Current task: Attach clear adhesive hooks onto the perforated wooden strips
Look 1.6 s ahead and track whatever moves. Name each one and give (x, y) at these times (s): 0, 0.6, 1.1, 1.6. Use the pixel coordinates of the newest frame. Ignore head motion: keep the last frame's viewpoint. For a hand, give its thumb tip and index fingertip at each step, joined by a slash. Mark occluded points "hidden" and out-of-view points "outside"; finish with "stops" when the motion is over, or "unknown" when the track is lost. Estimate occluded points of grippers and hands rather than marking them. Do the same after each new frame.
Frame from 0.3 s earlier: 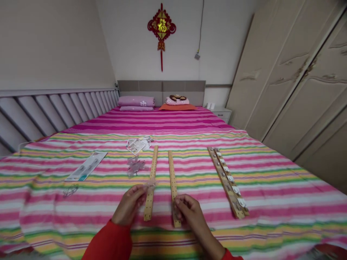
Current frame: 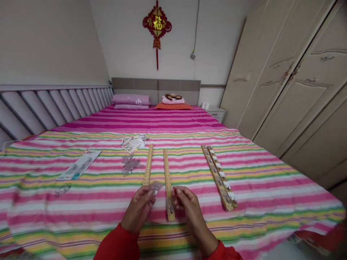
clear adhesive hook: (156, 187) (171, 192) (169, 185) (169, 187)
left hand: (154, 192)/(151, 190) (169, 199)/(168, 197) (167, 184)/(166, 184) (168, 188)/(165, 189)

